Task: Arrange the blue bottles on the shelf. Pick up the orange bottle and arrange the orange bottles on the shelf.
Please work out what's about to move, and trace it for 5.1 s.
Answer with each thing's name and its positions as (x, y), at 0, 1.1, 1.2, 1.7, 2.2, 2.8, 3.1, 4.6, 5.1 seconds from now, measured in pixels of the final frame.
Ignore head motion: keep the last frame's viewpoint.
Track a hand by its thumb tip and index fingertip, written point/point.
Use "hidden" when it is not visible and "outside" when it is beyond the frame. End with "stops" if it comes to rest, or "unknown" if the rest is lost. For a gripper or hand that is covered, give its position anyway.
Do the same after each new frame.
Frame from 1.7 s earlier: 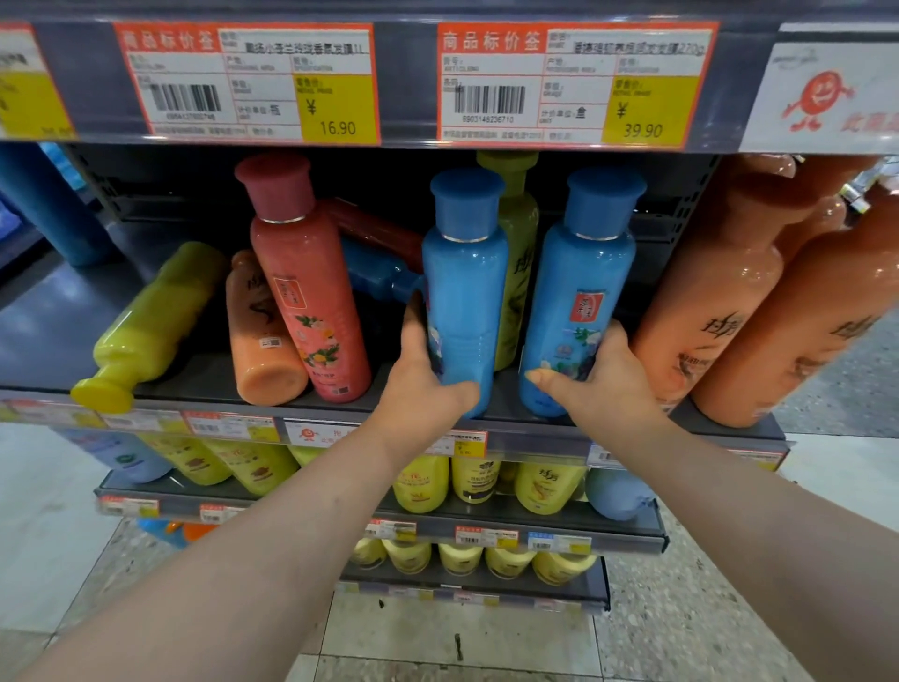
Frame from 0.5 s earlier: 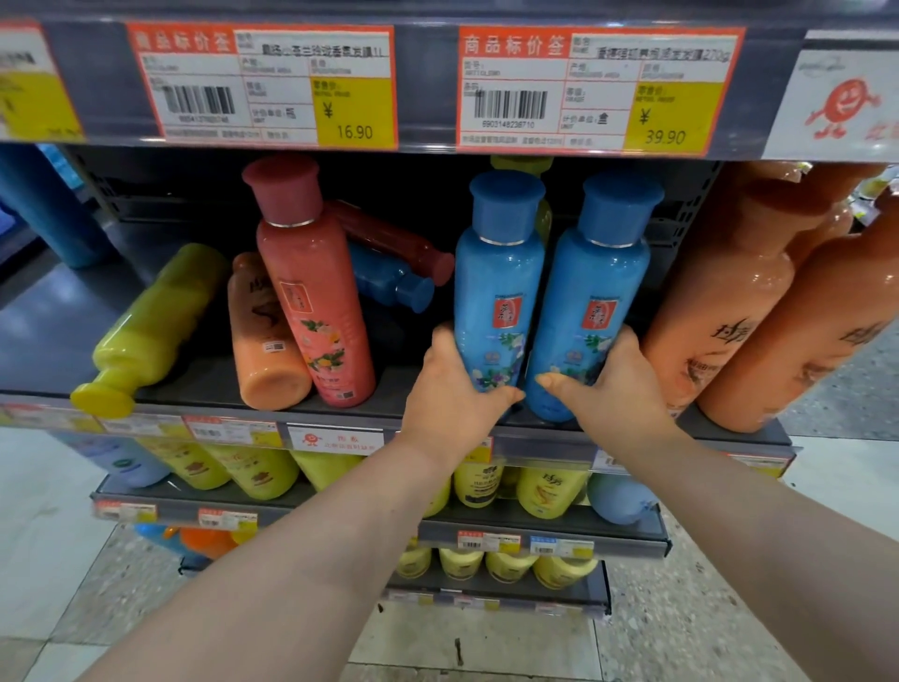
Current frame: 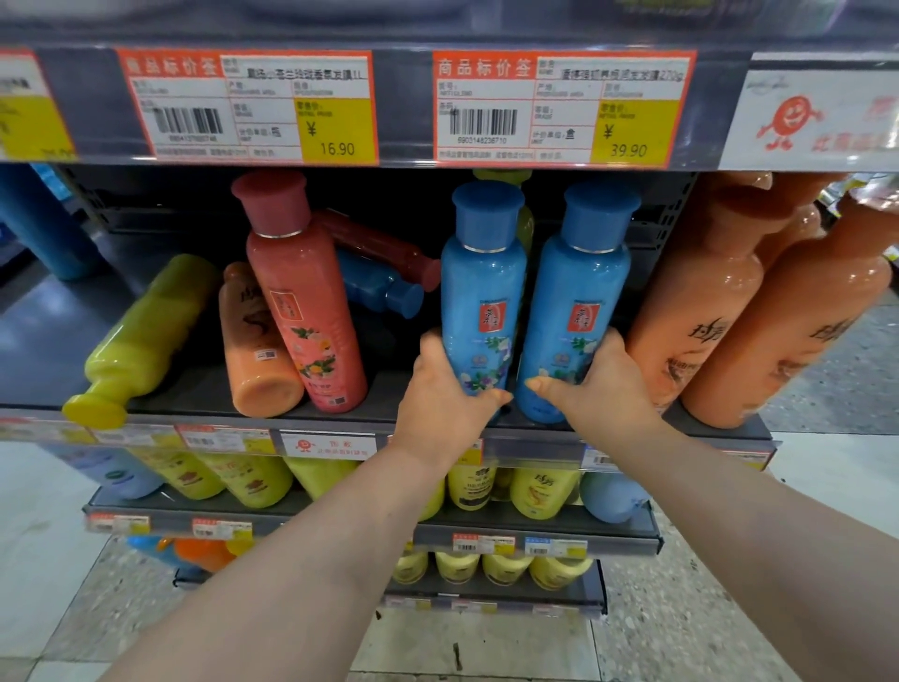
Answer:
orange shampoo bottle: (257, 340) (257, 340) (257, 340) (257, 340) (243, 317) (154, 354) (114, 393) outside (876, 434)
orange shampoo bottle: (702, 302) (702, 302) (702, 302) (702, 302) (702, 302) (702, 302) (702, 302) (725, 311) (685, 293)
left hand: (511, 395)/(464, 345) (344, 500)/(318, 458) (302, 480)/(275, 440) (60, 409)/(62, 377) (152, 383)/(147, 323) (94, 363)/(96, 310) (139, 405)/(135, 324) (767, 414)/(658, 329) (696, 366)/(613, 340)
right hand: (527, 379)/(567, 338) (534, 558)/(536, 538) (472, 554)/(467, 531) (157, 414)/(171, 356) (223, 381)/(268, 306) (106, 410)/(216, 317) (45, 486)/(165, 380) outside (798, 504)/(846, 425)

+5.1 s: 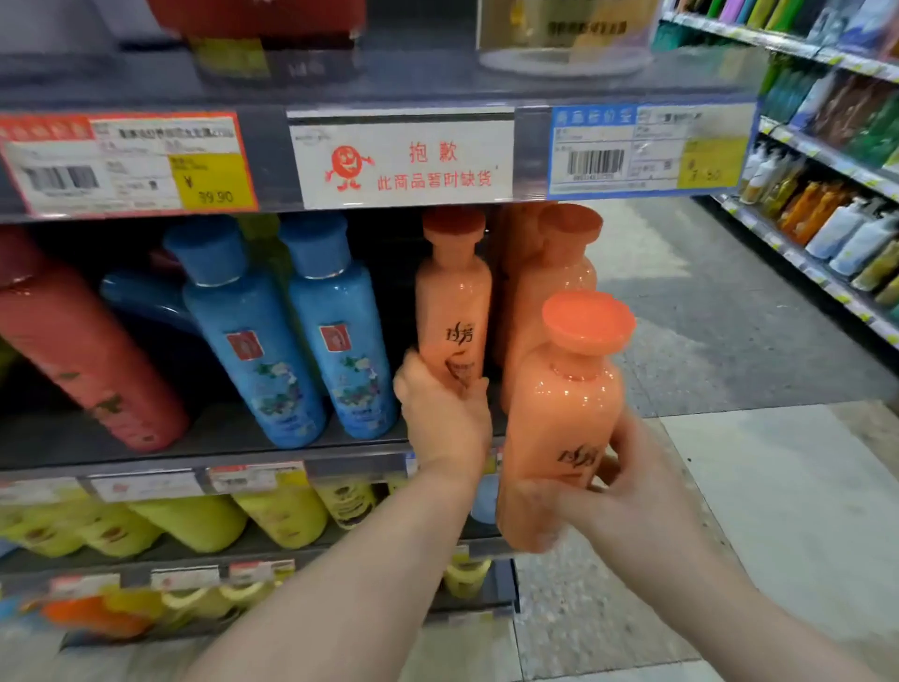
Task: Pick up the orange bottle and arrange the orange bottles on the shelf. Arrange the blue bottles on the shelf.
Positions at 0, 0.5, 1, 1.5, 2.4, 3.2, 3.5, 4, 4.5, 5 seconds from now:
orange shampoo bottle: (560, 425) (553, 387) (493, 349) (448, 330) (456, 321) (463, 335) stops
orange shampoo bottle: (454, 307) (464, 280) (484, 247) (484, 247) (484, 247) hidden hidden hidden hidden hidden
pink shampoo bottle: (81, 345) (81, 345) (81, 345) (81, 345) (81, 345) (81, 345) (81, 345) (81, 345) (81, 345) (113, 341)
left hand: (491, 371)/(426, 352) (478, 329)/(438, 317) (434, 426)/(437, 390) (472, 394)/(446, 363) (432, 363)/(455, 372) (432, 418)/(404, 392) (275, 469)/(267, 454) outside outside outside
right hand: (521, 494)/(554, 417) (519, 452)/(554, 394) (463, 421)/(486, 346) (427, 374)/(463, 318) (447, 396)/(491, 311) (471, 431)/(464, 410) (363, 469)/(342, 462) (96, 575)/(42, 568) (39, 500)/(109, 427) (72, 418)/(155, 368)

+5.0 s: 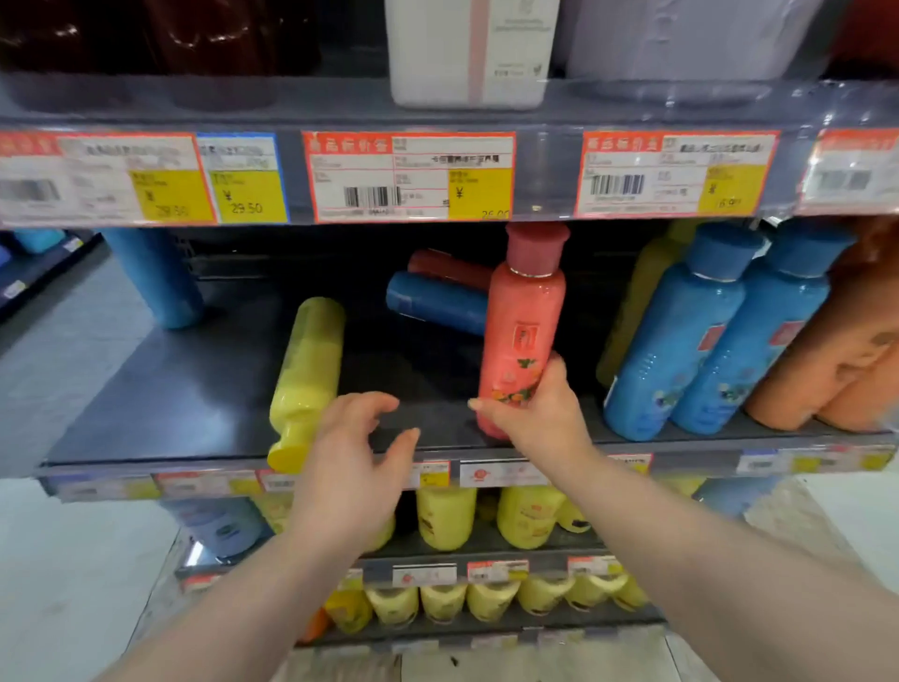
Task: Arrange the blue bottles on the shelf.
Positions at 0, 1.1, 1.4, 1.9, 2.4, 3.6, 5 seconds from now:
blue shampoo bottle: (442, 304) (464, 309) (456, 322) (418, 299) (311, 325) (149, 300) (104, 287)
pink shampoo bottle: (520, 332) (538, 333) (541, 334) (541, 341) (526, 347) stops
left hand: (411, 420)/(399, 391) (458, 334)/(475, 274) (459, 349)/(478, 295) (447, 296)/(426, 268) (324, 313)/(321, 283) (133, 338)/(149, 290) (131, 332)/(119, 301)
right hand: (470, 402)/(521, 360) (487, 412)/(527, 366) (488, 412)/(527, 366) (488, 403)/(546, 355) (402, 419)/(399, 392) (145, 357)/(180, 304) (124, 381)/(184, 316)

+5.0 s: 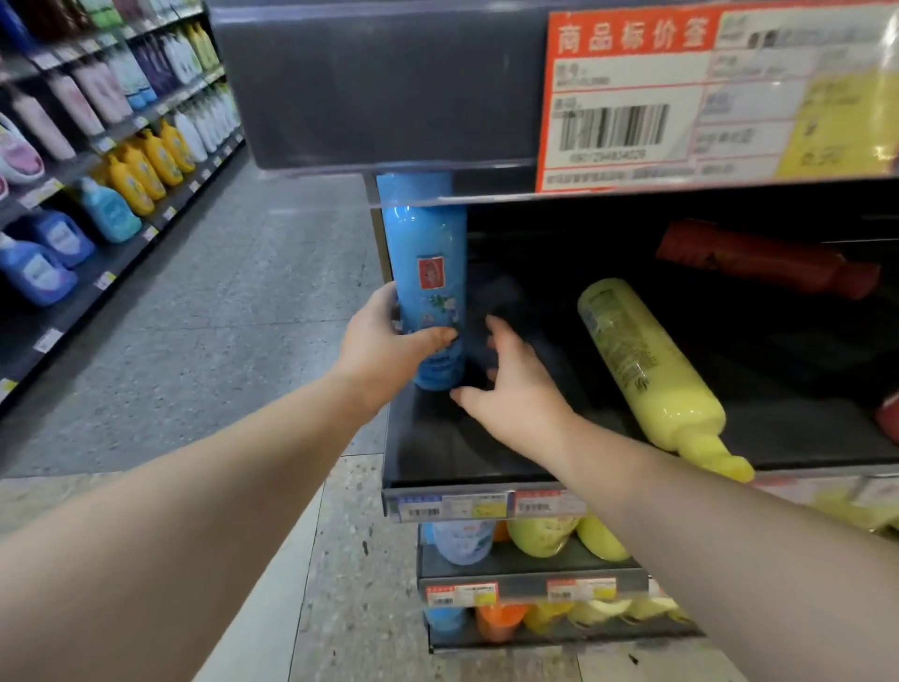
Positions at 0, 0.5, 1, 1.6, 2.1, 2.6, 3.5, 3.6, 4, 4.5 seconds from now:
blue shampoo bottle: outside outside outside outside outside outside (838, 483) (698, 430) (484, 331) (461, 341)
blue shampoo bottle: (428, 274) (422, 281) (410, 294) stops
left hand: (452, 327)/(433, 291) (445, 332)/(425, 286) (495, 365)/(492, 383) outside outside outside (879, 585)/(821, 448) (770, 534)/(670, 388) (501, 436)/(419, 352) (483, 424)/(451, 378)
right hand: (446, 386)/(484, 306) (505, 411)/(512, 353) (557, 394)/(555, 341) outside outside outside (724, 487)/(727, 424) (608, 446)/(619, 375) (433, 343)/(464, 291) (438, 411)/(456, 343)

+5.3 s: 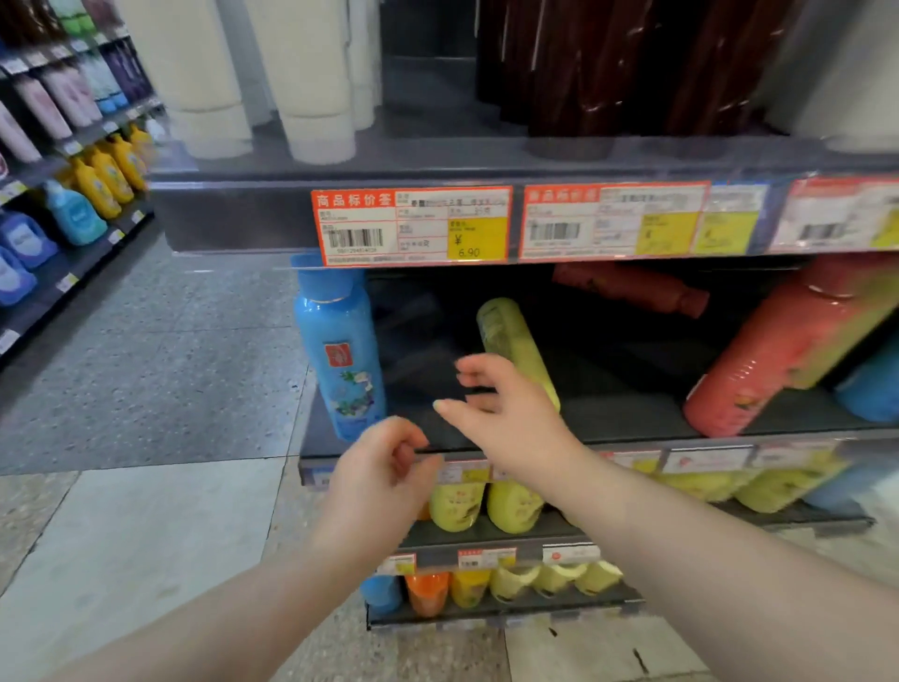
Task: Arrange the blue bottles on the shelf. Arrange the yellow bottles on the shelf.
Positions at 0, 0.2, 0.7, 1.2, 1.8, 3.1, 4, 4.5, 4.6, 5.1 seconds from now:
blue shampoo bottle: (874, 387) (874, 387) (874, 387) outside outside (461, 348) (448, 348) stops
yellow shampoo bottle: (517, 352) (517, 352) (517, 352) (517, 352) (517, 352) (517, 352) (517, 352) (528, 375) (538, 370) (590, 340)
left hand: (438, 453)/(433, 453) (590, 442)/(605, 421) outside outside outside (463, 446)/(401, 398) (550, 453)/(517, 402) (571, 442)/(507, 378) (575, 447)/(505, 379) (618, 407)/(543, 343)
right hand: (433, 398)/(449, 356) (565, 402)/(572, 370) outside outside outside (414, 369)/(448, 323) (578, 396)/(546, 356) (555, 398)/(504, 359) (551, 403)/(522, 338) (587, 333)/(594, 311)

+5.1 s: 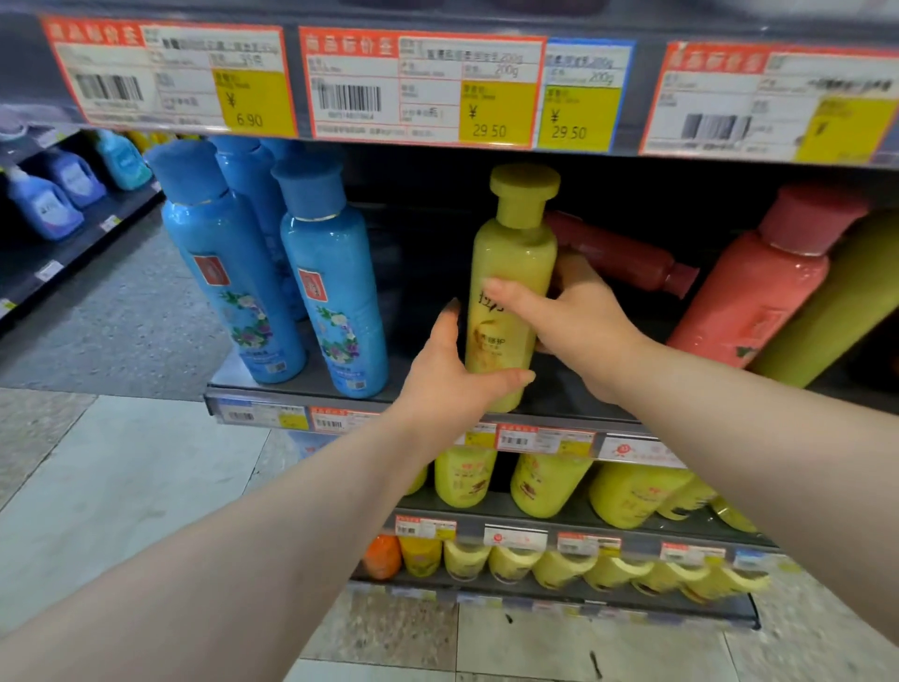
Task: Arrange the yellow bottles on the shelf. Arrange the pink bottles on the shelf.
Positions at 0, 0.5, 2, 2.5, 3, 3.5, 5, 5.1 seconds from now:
yellow shampoo bottle: (507, 293) (507, 293) outside outside outside outside outside outside
yellow shampoo bottle: (836, 302) (836, 302) (821, 281) (797, 294) (806, 301) (825, 304) (877, 317) (877, 317)
pink shampoo bottle: (751, 288) (751, 288) (751, 288) (751, 288) (751, 288) (751, 288) (630, 295) (576, 292)
left hand: (525, 369)/(463, 293) (519, 367)/(494, 325) (883, 354)/(784, 275) (824, 359)/(762, 298) (830, 378)/(762, 308) (835, 387)/(776, 316) (528, 419)/(511, 372) (536, 417)/(498, 353)
right hand: (484, 275)/(509, 256) (471, 327)/(519, 260) outside outside (889, 365)/outside (885, 371)/(897, 320) (580, 368)/(611, 331) (536, 369)/(567, 328)

